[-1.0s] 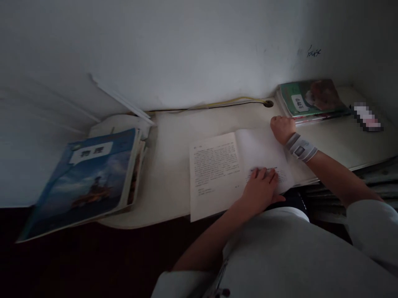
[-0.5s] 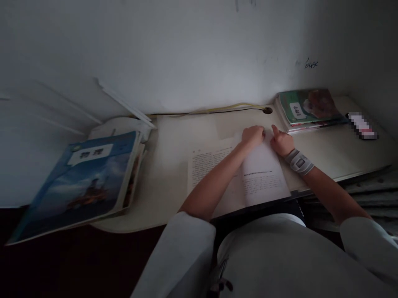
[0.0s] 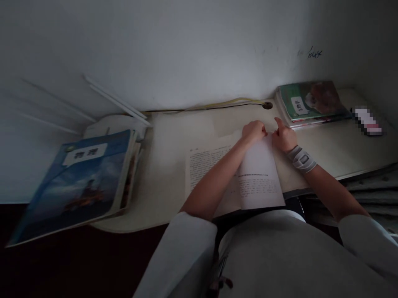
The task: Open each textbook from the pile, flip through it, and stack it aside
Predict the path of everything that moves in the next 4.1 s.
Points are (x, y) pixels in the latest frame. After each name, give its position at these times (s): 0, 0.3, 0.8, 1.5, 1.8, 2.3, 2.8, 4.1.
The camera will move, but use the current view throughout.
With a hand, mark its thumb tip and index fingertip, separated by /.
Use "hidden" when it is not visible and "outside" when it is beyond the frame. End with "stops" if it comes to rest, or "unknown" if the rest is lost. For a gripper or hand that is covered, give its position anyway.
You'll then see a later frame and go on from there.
left hand: (265, 134)/(264, 134) (265, 132)/(263, 132) (263, 129)/(262, 125) (266, 177)/(256, 156) (265, 180)/(258, 158) (263, 183)/(262, 163) (247, 180)/(242, 159) (183, 170)/(184, 164)
right hand: (277, 133)/(275, 119) (276, 144)/(270, 131) (270, 201)/(265, 181) (277, 199)/(274, 178) (288, 193)/(281, 184) (263, 188)/(260, 167) (250, 189)/(248, 164) (246, 188)/(242, 175)

